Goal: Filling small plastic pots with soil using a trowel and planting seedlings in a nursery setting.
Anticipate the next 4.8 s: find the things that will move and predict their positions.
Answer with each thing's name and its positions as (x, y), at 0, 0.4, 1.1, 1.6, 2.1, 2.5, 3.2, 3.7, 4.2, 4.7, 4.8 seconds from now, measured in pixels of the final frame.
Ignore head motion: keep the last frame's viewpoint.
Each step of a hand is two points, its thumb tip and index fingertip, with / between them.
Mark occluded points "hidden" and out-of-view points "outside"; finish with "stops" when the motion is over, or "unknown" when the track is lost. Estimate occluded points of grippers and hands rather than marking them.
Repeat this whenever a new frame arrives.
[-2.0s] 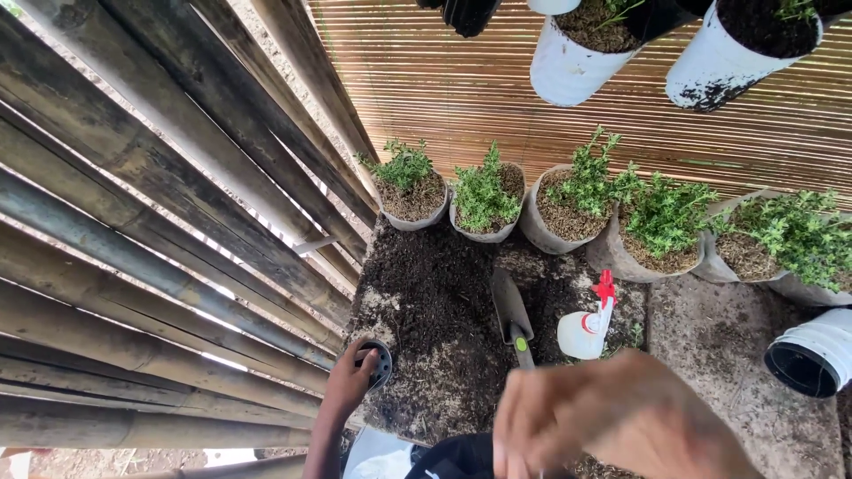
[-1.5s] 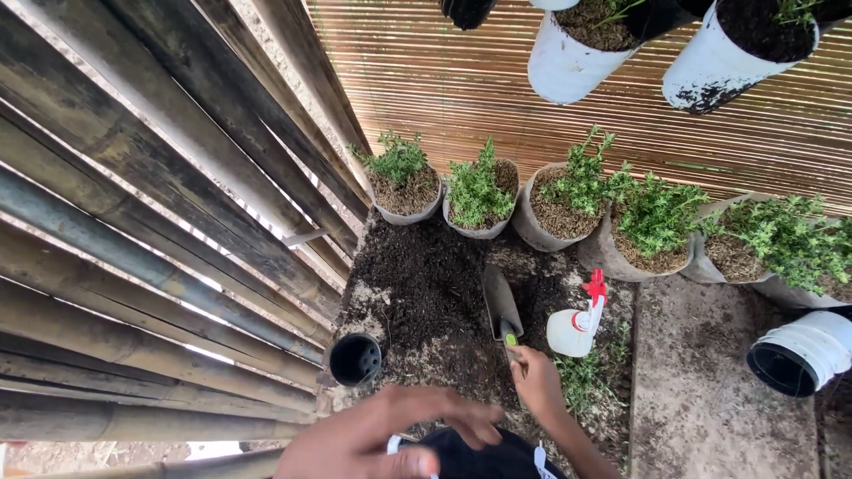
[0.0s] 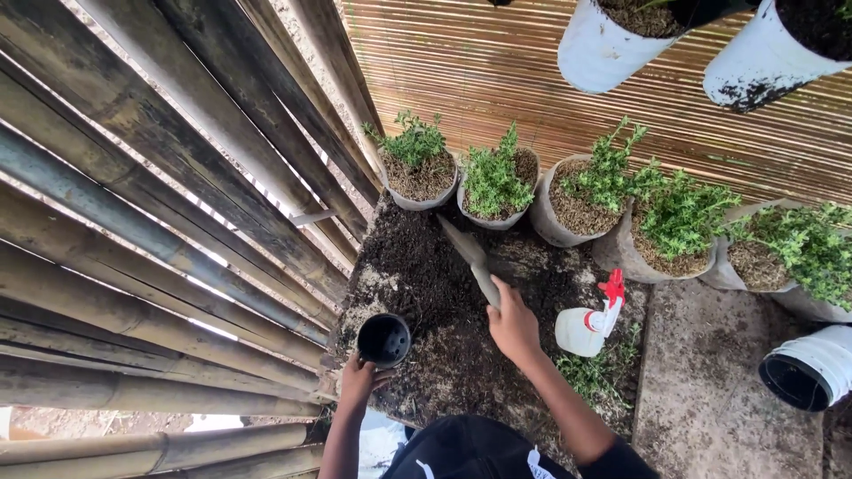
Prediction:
garden trowel with grey and green handle: (477, 262) (453, 364) (475, 337) (499, 320) stops
small black plastic pot: (383, 341) (352, 338) (379, 330) (405, 337) (408, 331) (418, 327) (414, 334) (391, 291) (366, 327) stops
small black plastic pot with wire hanger: hidden hidden hidden hidden hidden hidden (410, 341) (437, 370) (437, 376) (431, 350) (428, 350)
left hand: (373, 365)/(374, 350) (342, 368)/(342, 348) (373, 362)/(360, 349) (373, 355)/(370, 339) (389, 367)/(381, 335) (413, 359)/(409, 305) (422, 362)/(398, 316) (438, 396)/(419, 348) (432, 393)/(418, 355) (436, 376)/(407, 329) (433, 376)/(397, 327)
right hand: (489, 307)/(492, 277) (483, 394)/(481, 386) (504, 368)/(504, 342) (464, 338)/(461, 315) (395, 336)/(397, 344) (422, 350)/(408, 338) (415, 357)/(419, 366) (394, 315)/(393, 316) (387, 318)/(377, 305) (503, 353)/(521, 339) (509, 344)/(520, 334)

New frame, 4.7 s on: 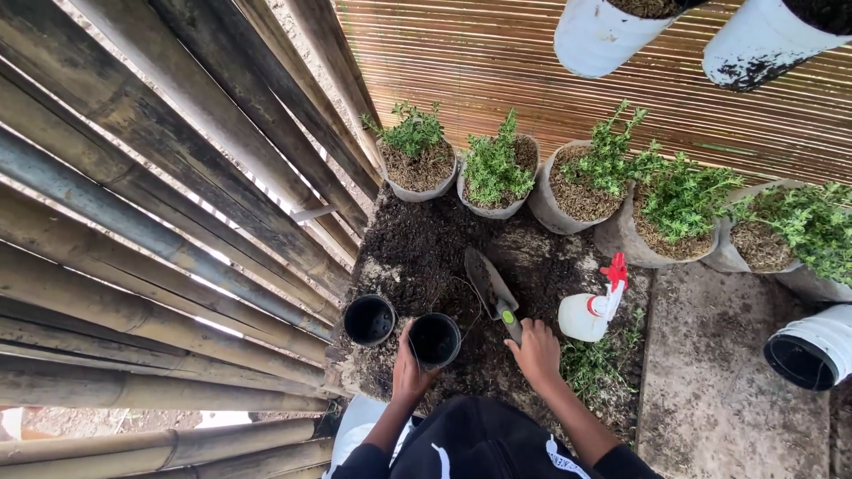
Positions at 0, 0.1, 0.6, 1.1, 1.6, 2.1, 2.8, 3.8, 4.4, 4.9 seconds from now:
garden trowel with grey and green handle: (501, 305) (503, 303) (484, 329) (467, 285) (533, 351) (504, 317) (523, 305) (479, 274) (500, 309) (508, 348)
small black plastic pot: (369, 321) (369, 321) (354, 311) (358, 332) stops
left hand: (440, 367)/(409, 322) (437, 367)/(400, 320) (355, 328)/(363, 334) (360, 353)/(360, 352) (397, 394)/(401, 388) (419, 249)/(386, 237) (415, 241)/(386, 234) (463, 251)/(451, 237) (415, 314)/(409, 297) (414, 333)/(420, 309)
right hand: (506, 342)/(524, 328) (512, 333)/(522, 323) (512, 340)/(508, 330) (496, 299)/(492, 288) (567, 392)/(562, 361) (521, 357)/(523, 328) (533, 356)/(548, 315) (490, 306)/(494, 281) (525, 343)/(521, 313) (550, 381)/(531, 342)

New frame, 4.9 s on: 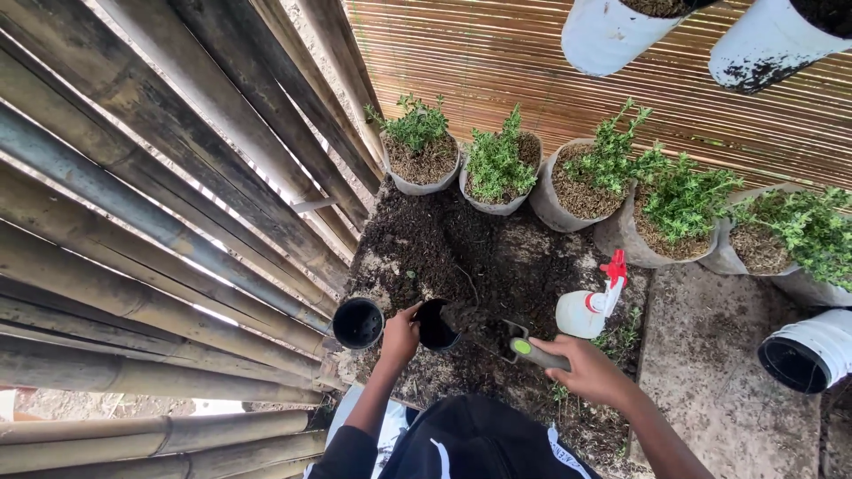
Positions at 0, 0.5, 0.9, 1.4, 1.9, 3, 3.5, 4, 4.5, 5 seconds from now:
garden trowel with grey and green handle: (507, 342) (457, 318) (506, 317) (510, 339) (481, 315) (506, 309) (489, 315) (513, 300) (511, 290) (489, 273)
left hand: (413, 325)/(420, 302) (460, 322)/(430, 288) (430, 325)/(411, 293) (418, 289)/(404, 268) (435, 280)/(427, 261) (414, 334)/(419, 312) (413, 329)/(415, 306) (424, 337)/(401, 309) (419, 343)/(425, 343) (420, 336)/(428, 327)
right hand: (548, 375)/(531, 336) (484, 328)/(486, 327) (552, 338)/(539, 330) (537, 378)/(530, 345) (490, 349)/(493, 320) (536, 349)/(530, 312) (543, 359)/(507, 329) (529, 344)/(539, 313) (518, 333)/(529, 307) (494, 329)/(502, 285)

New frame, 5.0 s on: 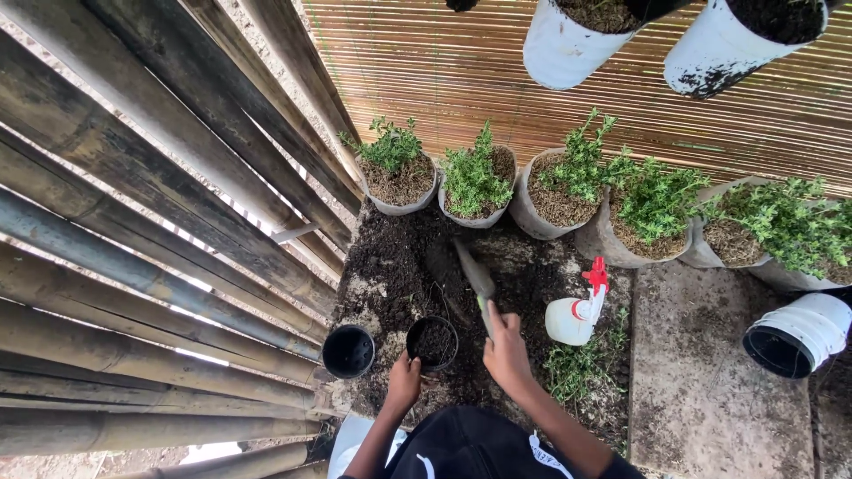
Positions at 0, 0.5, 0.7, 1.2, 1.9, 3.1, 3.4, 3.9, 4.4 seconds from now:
garden trowel with grey and green handle: (479, 289) (486, 303) (470, 289) (457, 292) (491, 354) (487, 333) (486, 355) (522, 337) (470, 310)
left hand: (416, 358)/(423, 348) (411, 290)/(383, 275) (415, 275)/(394, 264) (435, 266)/(432, 249) (403, 339)/(397, 319) (411, 361)/(398, 341) (408, 357)/(404, 335) (409, 361)/(400, 340) (401, 369)/(393, 350)
right hand: (489, 344)/(493, 300) (486, 353)/(499, 314) (469, 332)/(479, 298) (470, 330)/(470, 301) (535, 391)/(521, 354) (537, 383)/(512, 344) (538, 401)/(512, 363) (548, 388)/(547, 345) (497, 338)/(491, 313)

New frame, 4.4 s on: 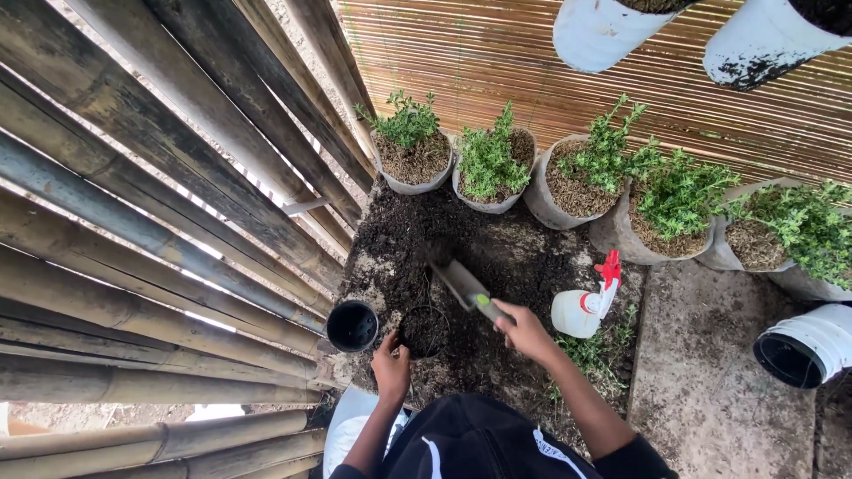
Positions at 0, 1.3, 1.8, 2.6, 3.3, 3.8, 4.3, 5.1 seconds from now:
garden trowel with grey and green handle: (474, 294) (431, 257) (436, 257) (481, 282) (509, 305) (470, 258) (484, 281) (459, 281)
small black plastic pot with wire hanger: (423, 331) (427, 324) (423, 331) (428, 326) (424, 282) (430, 270) stops
left hand: (402, 346)/(394, 328) (410, 340)/(405, 315) (404, 348)/(401, 325) (406, 345)/(412, 317) (406, 301)/(409, 282) (416, 280)/(408, 265) (421, 296)/(404, 281) (414, 296)/(399, 278)
right hand: (499, 323)/(495, 299) (459, 270)/(455, 263) (457, 274)/(453, 277) (514, 308)/(511, 289) (528, 349)/(530, 316) (484, 290)/(486, 269) (516, 319)/(510, 295) (488, 314)/(486, 292)

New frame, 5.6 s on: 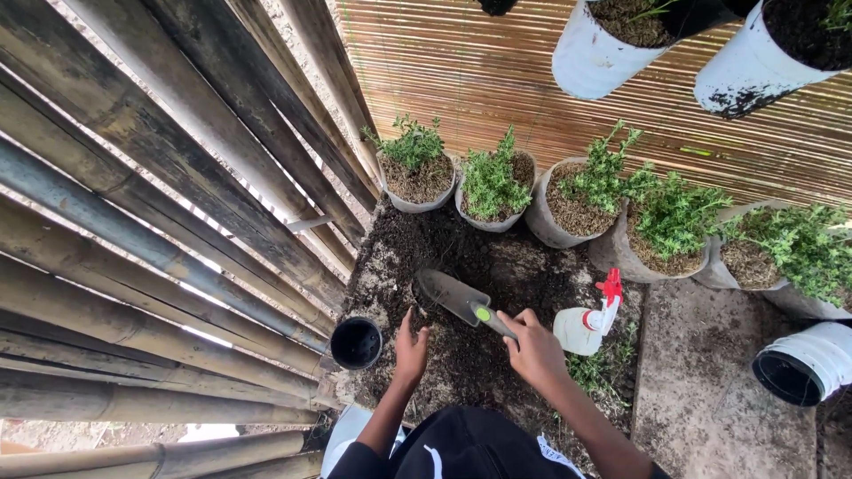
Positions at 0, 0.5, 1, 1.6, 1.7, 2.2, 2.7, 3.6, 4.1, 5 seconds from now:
garden trowel with grey and green handle: (473, 307) (466, 308) (495, 307) (525, 329) (512, 310) (506, 295) (489, 305) (461, 311) (515, 306) (520, 305)
left hand: (422, 327)/(408, 309) (428, 324)/(406, 308) (424, 301)/(407, 291) (422, 302)/(407, 290) (422, 302)/(407, 290) (426, 312)/(404, 296) (415, 298)/(402, 285) (430, 319)/(408, 303) (431, 329)/(412, 313) (437, 357)/(429, 337)
right hand: (506, 341)/(499, 317) (504, 338)/(492, 312) (521, 347)/(526, 318) (541, 371)/(548, 343) (525, 349)/(533, 324) (525, 339)/(532, 310) (528, 347)/(515, 321) (493, 349)/(491, 320) (530, 353)/(539, 326) (593, 377)/(599, 368)

